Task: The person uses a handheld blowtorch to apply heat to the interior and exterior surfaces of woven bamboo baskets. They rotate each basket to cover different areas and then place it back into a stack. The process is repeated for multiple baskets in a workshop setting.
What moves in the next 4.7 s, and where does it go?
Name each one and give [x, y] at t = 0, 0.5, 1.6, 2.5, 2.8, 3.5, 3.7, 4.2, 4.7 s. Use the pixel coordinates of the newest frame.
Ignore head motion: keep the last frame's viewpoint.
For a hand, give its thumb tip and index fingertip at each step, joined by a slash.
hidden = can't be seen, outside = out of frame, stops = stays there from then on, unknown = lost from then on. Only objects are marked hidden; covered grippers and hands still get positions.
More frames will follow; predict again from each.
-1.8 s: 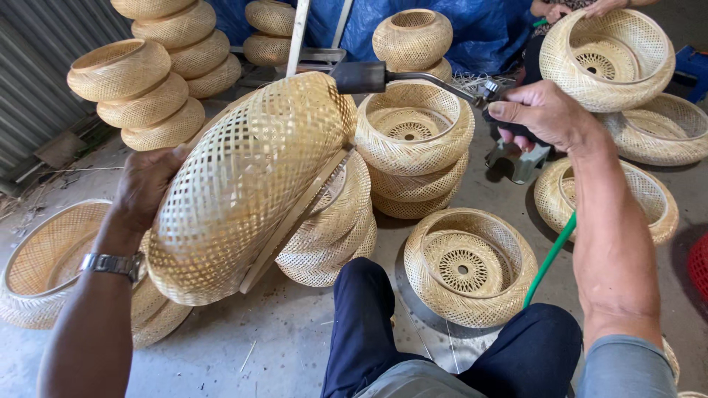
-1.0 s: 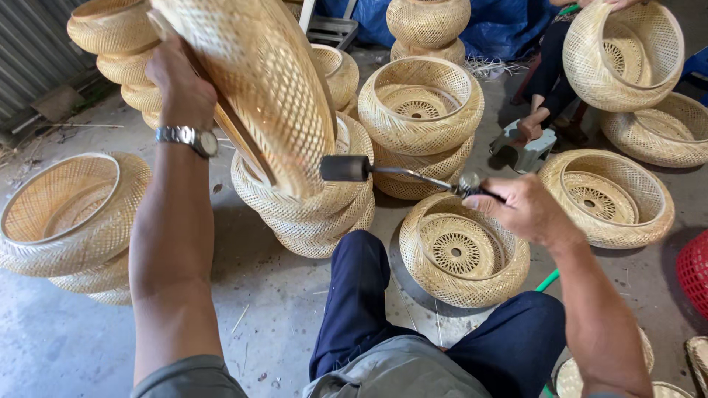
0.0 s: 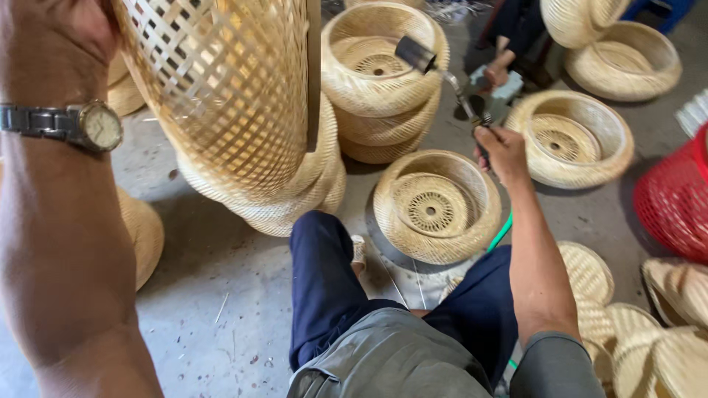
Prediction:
blowtorch with green hose: [454, 86] [647, 128] [653, 189] [592, 190] [565, 159] [520, 133] [513, 131] [434, 143] [369, 129]
round woven bamboo basket: [221, 88] [371, 102] [442, 178] [444, 181] [437, 189] [443, 182] [444, 177] [446, 185] [446, 185]
left hand: outside/[65, 7] [348, 8]/[335, 21] [440, 242]/[441, 220] [424, 213]/[391, 197] [415, 211]/[372, 209] [409, 198]/[372, 195] [411, 215]/[386, 200] [430, 196]/[427, 187] [400, 175]/[401, 167]
right hand: [480, 131]/[476, 144] [638, 166]/[624, 180] [655, 240]/[644, 246] [600, 225]/[603, 232] [569, 191]/[573, 197] [526, 164]/[532, 168] [521, 166]/[528, 168] [452, 173]/[457, 176] [393, 181]/[401, 163]

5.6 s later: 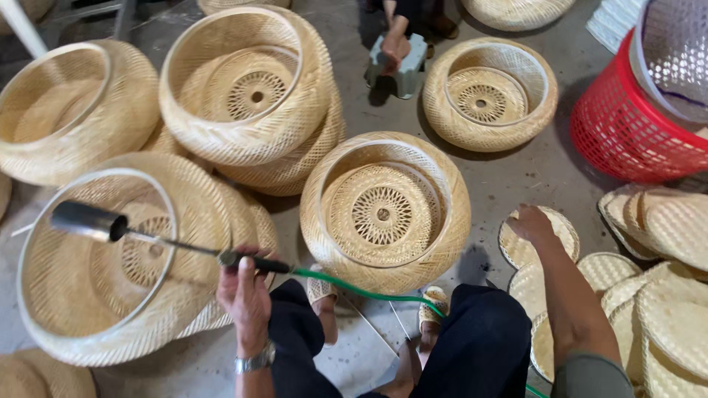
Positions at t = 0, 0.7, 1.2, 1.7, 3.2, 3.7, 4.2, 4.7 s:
blowtorch with green hose: [183, 245] hidden hidden hidden [193, 278] [178, 293] [189, 297] [252, 287]
round woven bamboo basket: [490, 94] [490, 94] [494, 98] [500, 113] outside [663, 300] [423, 236] [386, 248]
right hand: [503, 217]/[515, 207] [468, 151]/[483, 129] [475, 151]/[486, 138] [498, 113]/[509, 120] outside outside [420, 218]/[429, 224] [352, 270]/[361, 269]

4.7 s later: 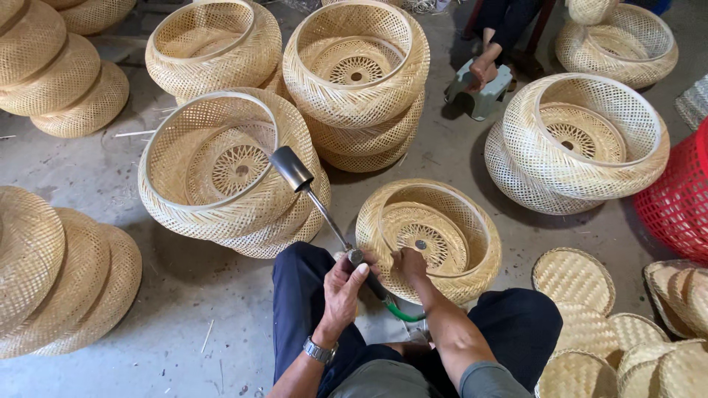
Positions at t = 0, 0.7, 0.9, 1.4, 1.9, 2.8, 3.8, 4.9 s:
blowtorch with green hose: [326, 216] [429, 189] [455, 191] [452, 206] [471, 194] [453, 168] [406, 158] [371, 210]
round woven bamboo basket: [428, 241] [417, 243] [417, 243] [418, 235] [412, 236] [400, 200] [397, 210] [404, 230]
left hand: [365, 267]/[370, 258] [459, 240]/[453, 230] [441, 267]/[430, 252] [395, 278]/[363, 293] [386, 272]/[354, 275] [369, 192]/[355, 175] [365, 198]/[352, 181] [335, 205]/[324, 189]
right hand: [391, 251]/[399, 254] [458, 244]/[464, 223] [488, 235]/[500, 225] [478, 228]/[482, 224] [487, 215]/[493, 216] [469, 181]/[476, 185] [422, 168]/[422, 170] [391, 225]/[395, 222]

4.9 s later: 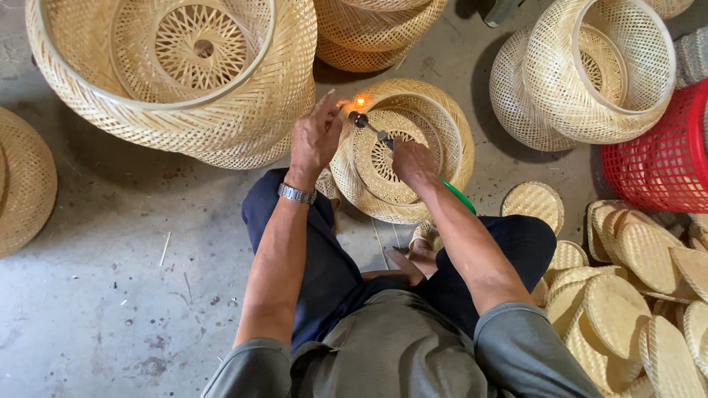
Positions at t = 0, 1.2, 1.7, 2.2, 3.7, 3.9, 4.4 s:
blowtorch with green hose: [375, 130] [380, 212] [422, 234] [449, 239] [498, 187] [503, 186] [501, 174]
left hand: [342, 117]/[331, 91] [289, 182]/[291, 168] [293, 185]/[296, 173] [295, 185]/[299, 173] [302, 178]/[302, 168] [306, 180]/[306, 170] [318, 175]/[319, 163]
right hand: [396, 154]/[399, 151] [419, 228]/[416, 230] [458, 246]/[453, 246] [477, 256]/[479, 255] [514, 219]/[515, 216] [513, 213]/[514, 214] [510, 194]/[514, 194]

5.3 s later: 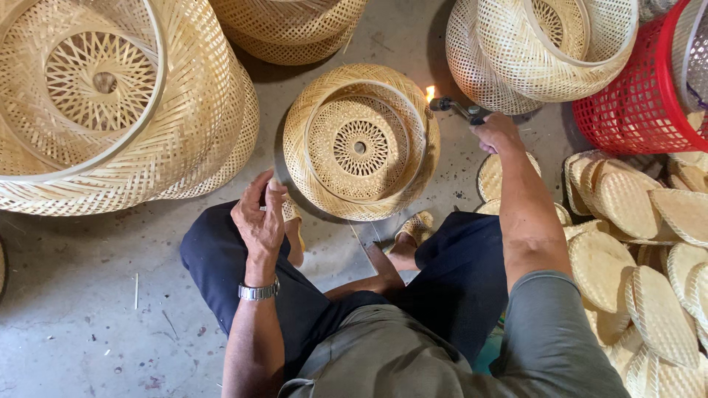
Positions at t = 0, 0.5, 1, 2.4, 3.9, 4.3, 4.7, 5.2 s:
blowtorch with green hose: [462, 111] [386, 81] [423, 88] [456, 190] [387, 115] [366, 127] [405, 153] [385, 146]
left hand: [275, 182]/[271, 171] [280, 181]/[276, 170] [281, 181]/[279, 169] [281, 188]/[282, 178] [294, 175]/[287, 164] [304, 179]/[297, 167] stops
right hand: [471, 127]/[477, 133] [404, 98]/[415, 102] [435, 108]/[445, 118] [479, 210]/[487, 208] [417, 132]/[416, 128] [386, 147]/[391, 142] [420, 159]/[422, 160] [405, 158]/[406, 158]

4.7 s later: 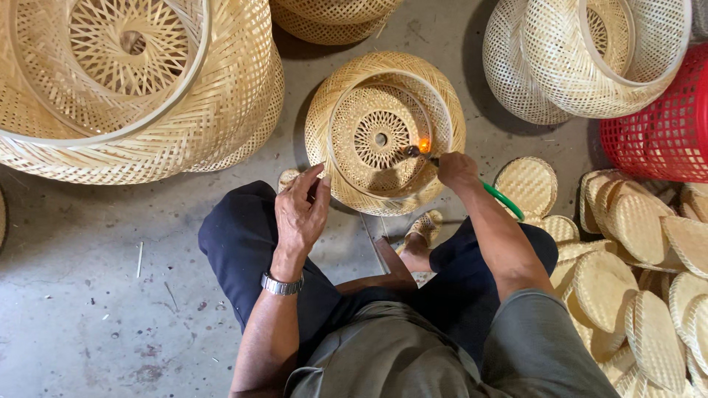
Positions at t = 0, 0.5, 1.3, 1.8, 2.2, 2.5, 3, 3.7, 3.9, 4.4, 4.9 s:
blowtorch with green hose: [426, 156] [407, 146] [369, 154] [432, 121] [369, 138] [426, 183] [381, 120] [425, 179] [378, 177] [451, 128] [556, 107]
left hand: [328, 181]/[321, 166] [328, 178]/[320, 164] [331, 178]/[324, 163] [332, 179]/[325, 165] [334, 179]/[328, 164] [333, 180]/[327, 166] [335, 179]/[329, 167] [335, 175]/[329, 162] [338, 170]/[332, 159] [385, 212]/[385, 199] [407, 216]/[400, 194]
right hand: [440, 165]/[442, 165] [426, 162]/[427, 162] [392, 168]/[397, 170] [448, 142]/[450, 141] [393, 156]/[396, 156] [441, 187]/[443, 188] [405, 144]/[405, 140] [444, 182]/[446, 181] [404, 185]/[408, 185] [475, 166]/[480, 151] [555, 158]/[556, 165]

